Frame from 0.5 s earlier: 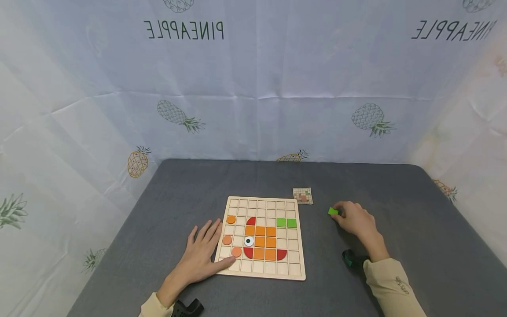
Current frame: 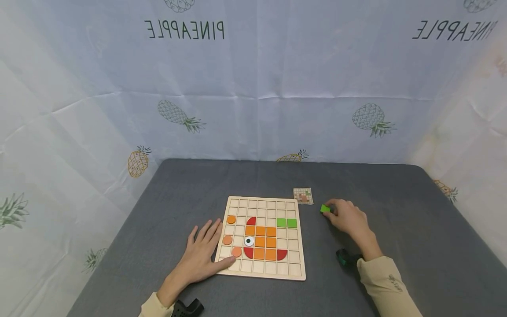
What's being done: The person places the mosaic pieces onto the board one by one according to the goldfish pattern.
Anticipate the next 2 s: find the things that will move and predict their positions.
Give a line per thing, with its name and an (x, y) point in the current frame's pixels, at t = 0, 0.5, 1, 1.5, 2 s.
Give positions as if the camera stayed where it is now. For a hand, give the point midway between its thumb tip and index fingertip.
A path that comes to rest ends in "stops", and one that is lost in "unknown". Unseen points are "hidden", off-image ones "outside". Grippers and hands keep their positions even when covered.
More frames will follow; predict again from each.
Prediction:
green square mosaic tile: (325, 209) (308, 208) (289, 211) (283, 213) (283, 214)
right hand: (327, 213) (309, 210) (288, 214) (282, 215) (283, 219)

